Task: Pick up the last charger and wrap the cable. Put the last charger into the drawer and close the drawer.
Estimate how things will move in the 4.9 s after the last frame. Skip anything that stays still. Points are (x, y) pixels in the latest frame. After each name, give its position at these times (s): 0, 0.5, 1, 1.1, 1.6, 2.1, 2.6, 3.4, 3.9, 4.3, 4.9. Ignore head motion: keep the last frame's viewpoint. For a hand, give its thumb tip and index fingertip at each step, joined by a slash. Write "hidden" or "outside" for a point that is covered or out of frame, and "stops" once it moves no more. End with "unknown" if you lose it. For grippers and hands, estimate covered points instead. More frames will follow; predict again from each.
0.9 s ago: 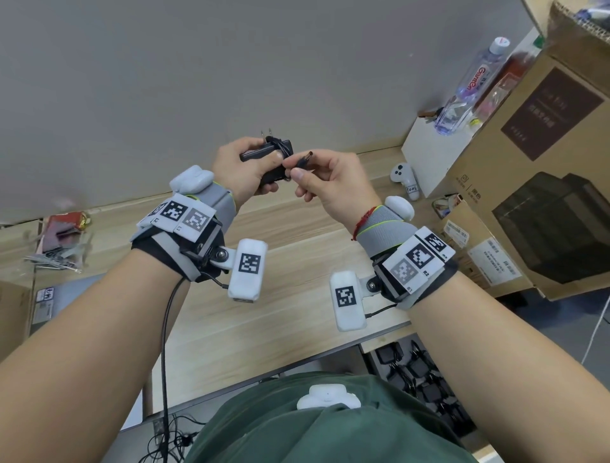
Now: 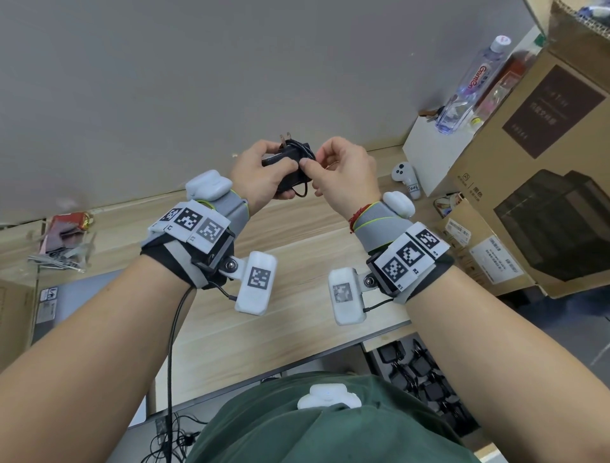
black charger with cable: (289, 165) (284, 166) (279, 166) (282, 168) (295, 183) (297, 190) (303, 202) (346, 265) (423, 337) (444, 374) (423, 351)
left hand: (292, 163)/(288, 151) (285, 161)/(286, 156) (282, 139)/(286, 158) (287, 128)/(292, 160) (322, 196)/(310, 187) (316, 209)/(303, 192) (326, 224)/(310, 203) (353, 275)/(341, 259) (421, 360)/(415, 333) (447, 390)/(435, 361) (405, 396)/(394, 377)
right hand: (302, 160)/(317, 163) (297, 171)/(306, 151) (306, 162)/(306, 150) (305, 163)/(310, 150) (312, 156)/(321, 158) (310, 162)/(317, 164) (314, 170)/(324, 179) (356, 249)/(355, 256) (436, 314)/(436, 327) (449, 372)/(449, 368) (427, 353)/(435, 343)

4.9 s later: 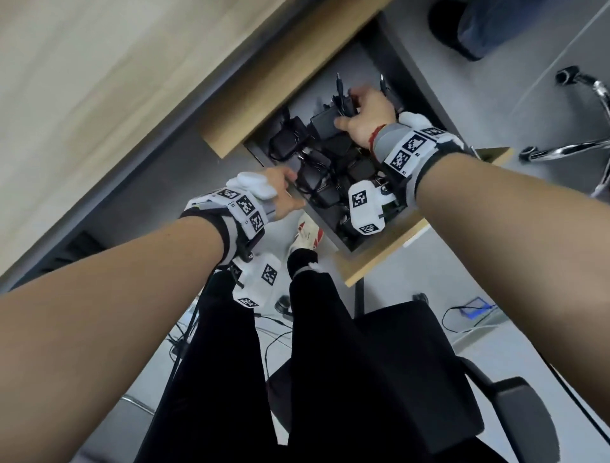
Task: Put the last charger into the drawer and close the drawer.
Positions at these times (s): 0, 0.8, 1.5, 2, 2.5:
black charger with cable: (333, 116) (325, 109) (387, 111) (387, 111) hidden
drawer with wooden front: (351, 158) (351, 158) (371, 151) (357, 127) (322, 94)
left hand: (306, 199)/(292, 177) (304, 190)/(292, 173) (330, 196)/(320, 176) (351, 218)/(349, 212) (313, 201)/(290, 162)
right hand: (336, 119)/(353, 95) (321, 109)/(341, 97) (410, 190)/(451, 180) (395, 183)/(421, 180) (328, 132)/(337, 125)

